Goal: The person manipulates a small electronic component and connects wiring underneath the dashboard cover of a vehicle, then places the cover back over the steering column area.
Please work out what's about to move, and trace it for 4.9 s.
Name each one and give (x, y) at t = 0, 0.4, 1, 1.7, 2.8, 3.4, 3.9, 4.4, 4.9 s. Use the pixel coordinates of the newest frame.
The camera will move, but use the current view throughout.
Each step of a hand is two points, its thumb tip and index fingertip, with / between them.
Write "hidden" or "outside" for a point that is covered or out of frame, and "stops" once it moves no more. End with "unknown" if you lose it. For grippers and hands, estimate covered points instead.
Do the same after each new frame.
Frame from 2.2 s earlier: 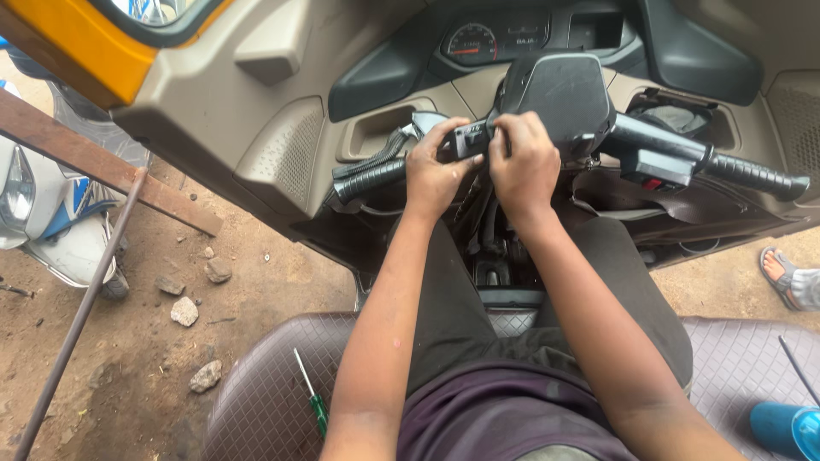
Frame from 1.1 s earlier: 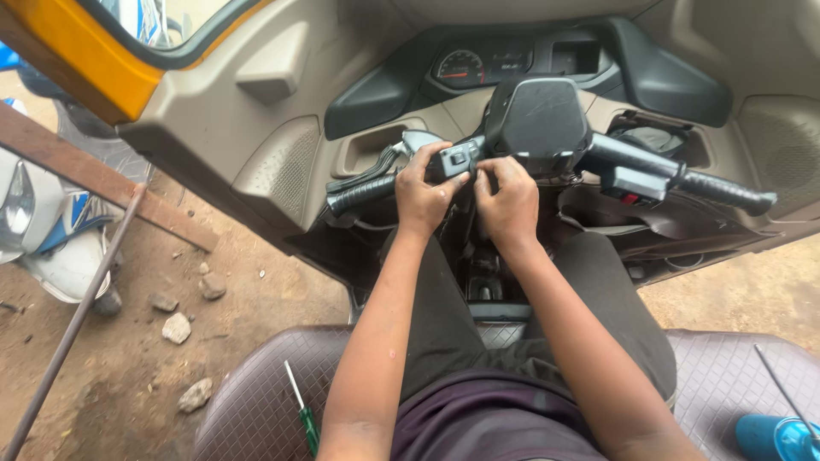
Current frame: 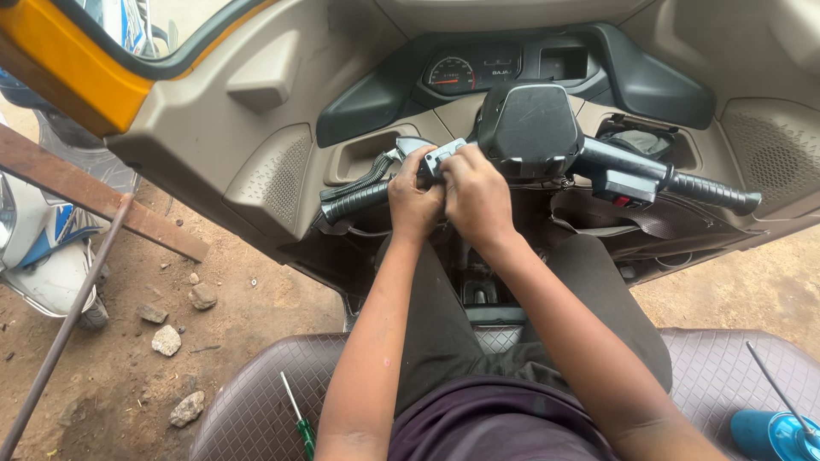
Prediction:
small black switch module: (443, 158) (443, 157) (433, 174) (437, 170) (440, 166) (439, 163) (441, 164) stops
left hand: (438, 176)/(434, 147) (451, 174)/(433, 146) (450, 182)/(437, 160) (458, 181)/(438, 155) (461, 177)/(443, 149) (450, 169)/(439, 143) (457, 173)/(442, 143) (461, 174)/(445, 147) (468, 172)/(450, 146)
right hand: (447, 175)/(446, 170) (479, 179)/(476, 172) (445, 160)/(437, 158) (457, 150)/(450, 150) (454, 145)/(452, 148) (455, 146)/(450, 144) (458, 150)/(452, 144) (465, 151)/(459, 144) (465, 155)/(460, 146)

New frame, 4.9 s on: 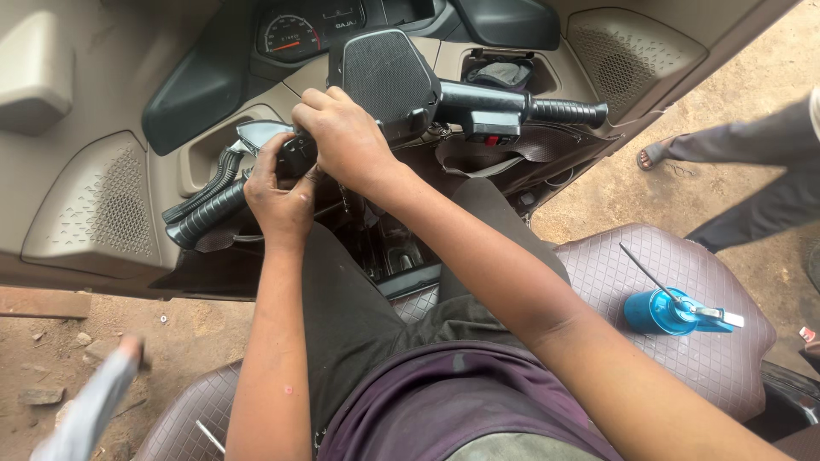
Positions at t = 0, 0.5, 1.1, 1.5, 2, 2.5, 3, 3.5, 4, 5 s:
black wiring cable with connector: hidden hidden hidden hidden hidden hidden hidden hidden (340, 171) (346, 204)
left hand: (325, 159)/(294, 134) (318, 162)/(291, 136) (321, 160)/(292, 133) (326, 161)/(294, 135) (317, 165)/(291, 137) (327, 172)/(295, 146) (310, 164)/(297, 139) (318, 169)/(299, 140) (323, 166)/(293, 136) (318, 193)/(294, 163)
right hand: (317, 140)/(306, 131) (305, 140)/(299, 135) (301, 139)/(292, 139) (316, 136)/(310, 125) (306, 142)/(296, 142) (313, 152)/(299, 149) (305, 195)/(277, 186) (303, 155)/(280, 140) (366, 140)/(356, 140) (339, 153)/(334, 147)

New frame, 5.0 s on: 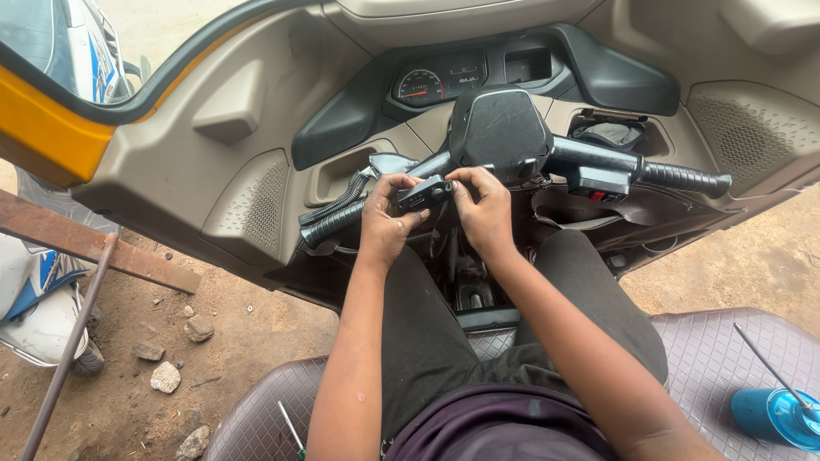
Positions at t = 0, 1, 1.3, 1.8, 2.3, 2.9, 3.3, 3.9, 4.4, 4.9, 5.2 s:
small black switch module: (422, 195) (424, 206) (426, 215) (437, 195) (410, 194) (410, 203) (413, 197) (420, 191) (410, 196) stops
black wiring cable with connector: (454, 228) hidden hidden (486, 232) (464, 217) (451, 235) (460, 226) (460, 232) (447, 236) (442, 234) (439, 233)
left hand: (430, 215)/(416, 187) (428, 218)/(421, 188) (435, 209)/(429, 186) (437, 214)/(419, 178) (418, 211)/(385, 195) (419, 219)/(385, 198) (422, 215)/(389, 193) (424, 210)/(395, 173) (402, 226)/(402, 162) (403, 216)/(406, 161) (395, 216)/(406, 162)
right hand: (455, 183)/(451, 178) (441, 187)/(443, 181) (433, 201)/(433, 191) (494, 188)/(490, 189) (465, 177)/(464, 176) (442, 201)/(437, 193) (429, 176)/(423, 168) (453, 196)/(451, 192) (428, 189)/(428, 179) (423, 218)/(424, 208) (428, 183)/(427, 179)

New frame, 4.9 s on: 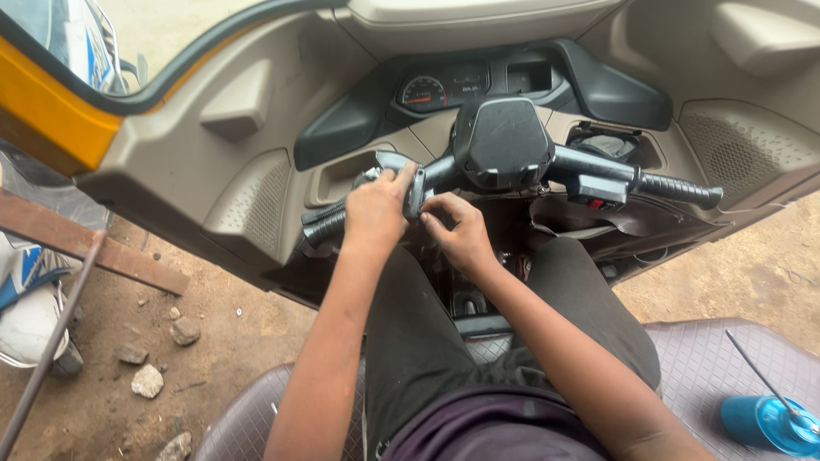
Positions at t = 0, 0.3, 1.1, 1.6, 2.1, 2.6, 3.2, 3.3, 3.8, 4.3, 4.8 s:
left hand: (406, 217)/(411, 163) (399, 218)/(412, 164) (403, 210)/(413, 162) (404, 215)/(413, 160) (403, 213)/(411, 159) (427, 220)/(398, 176) (423, 227)/(403, 175) (424, 224)/(401, 175) (422, 220)/(402, 175) (423, 224)/(403, 172) (420, 217)/(409, 167)
right hand: (426, 219)/(428, 209) (432, 185)/(432, 181) (425, 188)/(417, 179) (422, 177)/(422, 171) (425, 170)/(427, 165) (429, 188)/(428, 180) (419, 187)/(418, 179) (416, 187)/(413, 180) (443, 198)/(440, 189) (442, 193)/(439, 185) (413, 190)/(414, 185)

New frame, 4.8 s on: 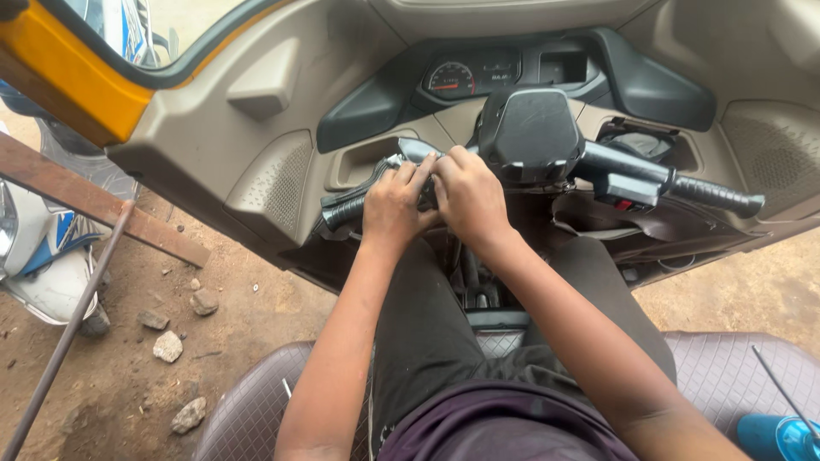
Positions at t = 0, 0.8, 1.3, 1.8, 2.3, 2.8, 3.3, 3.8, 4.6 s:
small black switch module: (428, 191) (435, 190) (448, 178) (449, 177) (445, 175) stops
left hand: (439, 204)/(432, 152) (446, 208)/(434, 158) (434, 195)/(446, 153) (459, 193)/(439, 161) (453, 192)/(434, 160) (450, 192)/(438, 156) (452, 191)/(431, 165) (442, 187)/(431, 160) (452, 192)/(429, 160)
right hand: (435, 175)/(436, 170) (447, 172)/(436, 167) (443, 223)/(431, 215) (462, 182)/(463, 177) (467, 174)/(466, 170) (450, 196)/(446, 188) (451, 218)/(444, 207) (446, 201)/(438, 190) (466, 174)/(461, 163)

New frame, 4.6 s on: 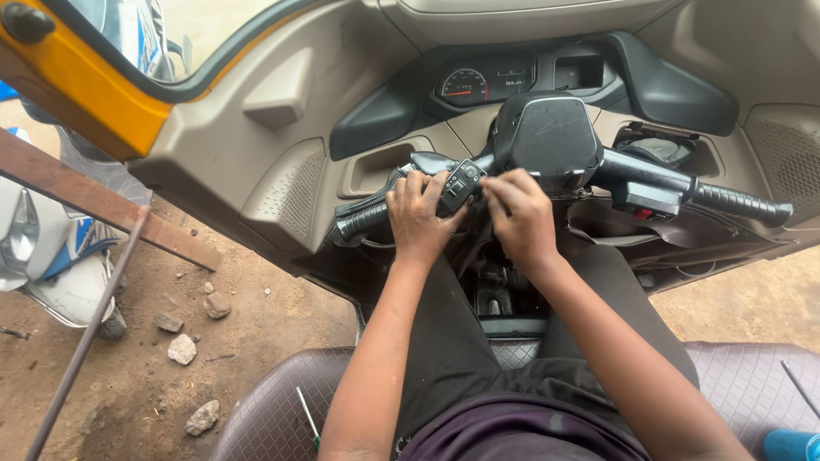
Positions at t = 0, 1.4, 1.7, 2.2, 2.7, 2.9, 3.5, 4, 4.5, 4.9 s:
small black switch module: (460, 186) (482, 246) (479, 251) (481, 254) (487, 253) stops
black wiring cable with connector: hidden (492, 219) (480, 203) (471, 212) hidden hidden hidden hidden hidden hidden
left hand: (470, 203)/(447, 171) (465, 257)/(474, 238) (459, 261)/(469, 245) (462, 264)/(472, 249) (465, 266)/(475, 252) stops
right hand: (486, 187)/(481, 176) (508, 217)/(502, 214) (489, 202)/(487, 202) (472, 209)/(478, 206) (490, 193)/(495, 179) (485, 196)/(487, 187) (472, 220)/(476, 208) (492, 196)/(495, 186) (470, 219)/(476, 209) (490, 194)/(493, 178)

